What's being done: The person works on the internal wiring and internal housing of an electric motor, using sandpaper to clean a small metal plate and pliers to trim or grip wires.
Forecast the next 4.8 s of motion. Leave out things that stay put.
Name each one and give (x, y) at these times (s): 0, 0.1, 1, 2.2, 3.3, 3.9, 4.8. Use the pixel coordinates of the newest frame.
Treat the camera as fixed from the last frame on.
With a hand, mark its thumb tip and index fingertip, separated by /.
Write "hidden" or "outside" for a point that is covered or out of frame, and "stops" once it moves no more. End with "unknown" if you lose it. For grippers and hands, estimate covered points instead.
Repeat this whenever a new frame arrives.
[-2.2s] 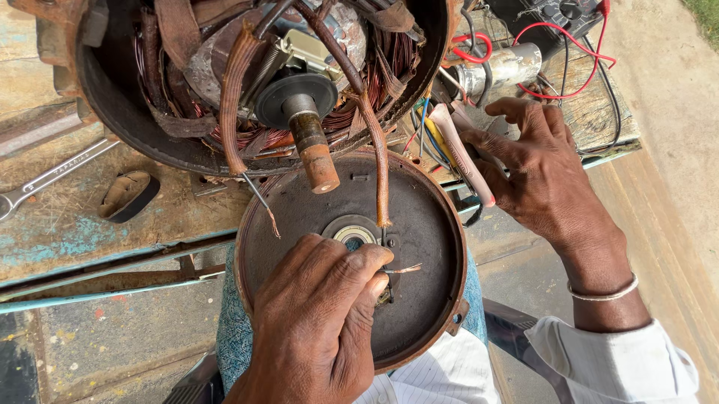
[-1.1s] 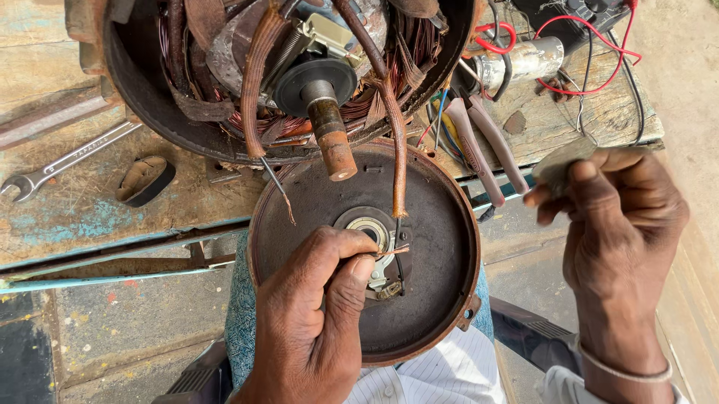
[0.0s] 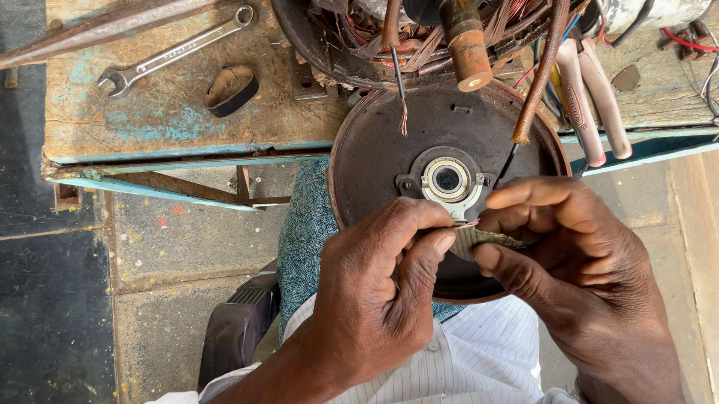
small grey-green piece of sandpaper: (483, 240) (478, 236) (498, 223) hidden (593, 246) (521, 262) (495, 234)
thin black wire with stripped copper end: (458, 227) (449, 222) (462, 231) (477, 246) (480, 245) hidden hidden
left hand: (449, 232)/(449, 222) (437, 229)/(437, 223) (441, 240)/(453, 231) (450, 225)/(450, 240) (450, 227)/(451, 238) (461, 249)/(464, 255) (457, 251)/(441, 242)
right hand: (488, 253)/(489, 209) (485, 259)/(512, 213) (517, 233)/(511, 203) (615, 283)/(605, 277) (551, 299)/(599, 259) (488, 291)/(501, 279) (491, 247)/(477, 239)

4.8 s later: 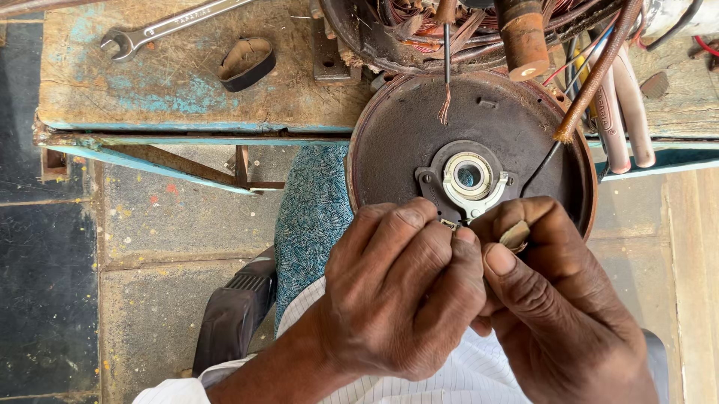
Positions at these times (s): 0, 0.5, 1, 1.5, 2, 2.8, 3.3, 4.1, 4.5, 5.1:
small grey-green piece of sandpaper: (515, 236) (603, 246) (525, 269) (526, 275) (526, 280) (536, 246) (521, 241) (499, 229) stops
thin black wire with stripped copper end: hidden (511, 254) (506, 270) (501, 284) (501, 273) (501, 252) (491, 244) (475, 209) (461, 231) (470, 210)
left hand: (485, 251)/(470, 240) (462, 257)/(490, 232) (476, 261)/(489, 252) (481, 267)/(478, 272) (484, 260)/(489, 267) (491, 261)/(481, 250) (469, 260)/(466, 240) (464, 226)/(458, 216) (462, 239)/(467, 219) (461, 221)/(479, 196)
right hand: (511, 249)/(493, 240) (653, 276)/(632, 243) (472, 276)/(511, 248) (587, 333)/(611, 303) (467, 281)/(504, 265) (591, 245)/(511, 217) (522, 269)/(532, 205) (520, 263)/(514, 197) (536, 252)/(511, 219) (533, 258)/(521, 224)

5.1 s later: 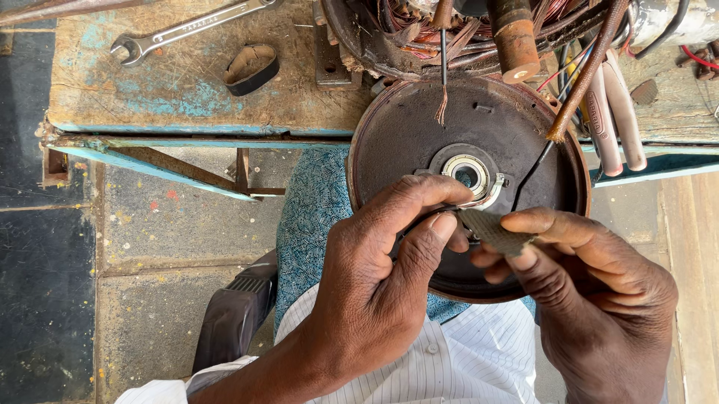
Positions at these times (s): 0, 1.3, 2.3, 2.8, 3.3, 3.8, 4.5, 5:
small grey-green piece of sandpaper: (494, 231) (533, 209) (502, 236) (606, 233) (509, 240) (555, 290) (501, 245) (490, 240)
thin black wire with stripped copper end: (461, 208) (485, 219) (467, 223) (484, 260) (501, 274) (519, 289) (482, 266) (429, 234)
left hand: (452, 218)/(469, 195) (460, 215)/(464, 211) (460, 221)/(449, 233) (465, 237)/(456, 242) (474, 233)/(458, 250) (503, 270)/(491, 269) (437, 272)/(464, 251) (511, 305)/(461, 282)
right hand: (524, 255)/(512, 224) (556, 229)/(547, 197) (466, 246)/(481, 229) (586, 257)/(574, 236) (475, 261)/(479, 232) (545, 307)/(530, 296) (532, 260)/(491, 220) (498, 268)/(478, 240)

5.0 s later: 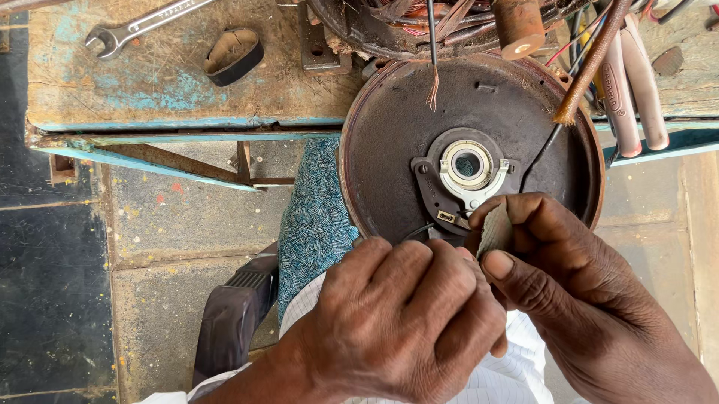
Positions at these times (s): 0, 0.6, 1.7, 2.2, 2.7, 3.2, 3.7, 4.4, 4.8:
small grey-green piece of sandpaper: (495, 230) (567, 257) (509, 241) (499, 283) (503, 264) (507, 244) (510, 273) (554, 255) (497, 248)
thin black wire with stripped copper end: (425, 229) (466, 273) (467, 280) (463, 285) (459, 289) (472, 245) (476, 250) (484, 257) (488, 258)
left hand: (514, 307)/(460, 282) (444, 267)/(440, 267) (437, 272)/(449, 263) (440, 272)/(437, 281) (447, 271)/(425, 273) (462, 253)/(451, 263) (462, 243)/(451, 262) (455, 245)/(453, 246) (469, 283)/(469, 260)
right hand: (504, 261)/(482, 230) (593, 263)/(566, 235) (522, 257)/(497, 233) (460, 295)/(474, 275) (574, 348)/(577, 341) (514, 262)/(496, 234) (467, 260)/(488, 244) (564, 274)/(559, 242) (525, 270)/(481, 239)

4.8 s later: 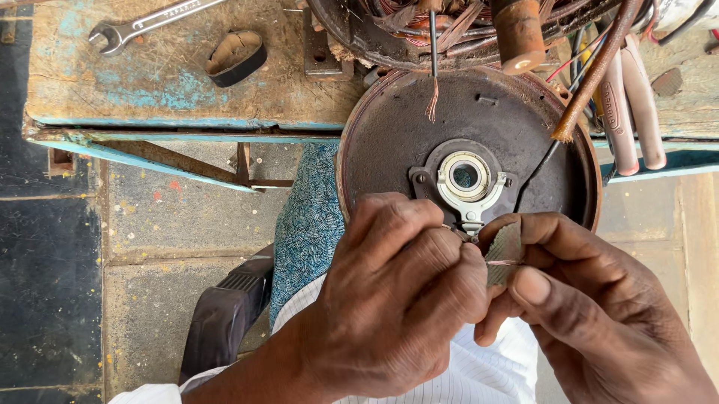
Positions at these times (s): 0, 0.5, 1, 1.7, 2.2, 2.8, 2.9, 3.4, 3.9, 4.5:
small grey-green piece of sandpaper: (503, 254) (508, 260) (513, 268) (610, 273) (512, 275) (523, 255) (525, 252) (533, 238) (512, 283) (574, 243)
thin black wire with stripped copper end: (494, 263) (466, 279) (478, 282) (495, 287) (485, 267) (477, 313) (479, 305) (488, 263) (487, 287) (489, 259)
left hand: (474, 288)/(475, 263) (472, 280)/(451, 298) (485, 286)/(472, 280) (440, 269)/(481, 261) (450, 265)/(462, 269) (464, 306)/(449, 309) (437, 293)/(453, 312) (465, 251)/(455, 259) (466, 286)/(472, 290) (467, 259)/(456, 259)
right hand: (531, 276)/(486, 244) (594, 279)/(558, 273) (495, 305)/(485, 258) (574, 282)/(577, 267) (490, 299)/(486, 256) (503, 314)/(496, 288) (526, 352)/(516, 320) (556, 255)/(538, 222) (516, 292)/(504, 273) (593, 251)/(573, 225)

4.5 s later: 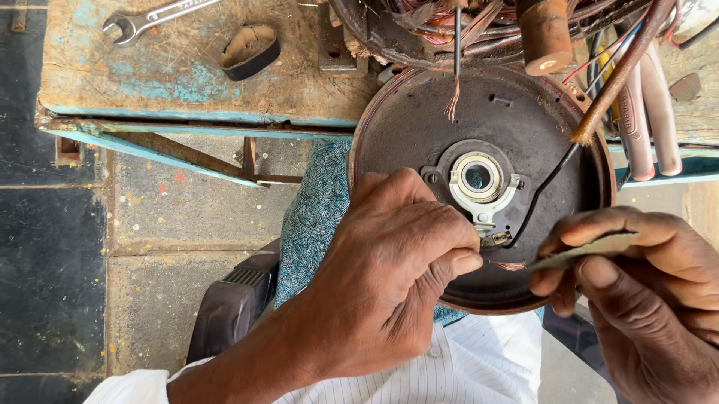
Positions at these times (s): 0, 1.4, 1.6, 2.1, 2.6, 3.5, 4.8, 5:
small grey-green piece of sandpaper: (584, 250) (539, 243) (520, 264) (534, 277) (545, 289) (500, 267) (546, 269) (525, 284)
thin black wire with stripped copper end: (500, 265) (495, 258) (494, 264) (492, 279) (495, 283) (494, 271) (503, 279) (495, 278)
left hand: (478, 264)/(466, 264) (478, 238)/(461, 253) (473, 248)/(460, 258) (463, 258)/(452, 279) (471, 261)/(465, 268) (473, 285)/(470, 259) (463, 279)/(483, 276) (471, 279)/(488, 277)
right hand: (604, 258)/(583, 232) (527, 291)/(541, 233) (473, 274)/(498, 244) (588, 307)/(590, 277) (526, 305)/(541, 279) (546, 255)/(501, 225) (525, 287)/(539, 274) (488, 302)/(507, 285)

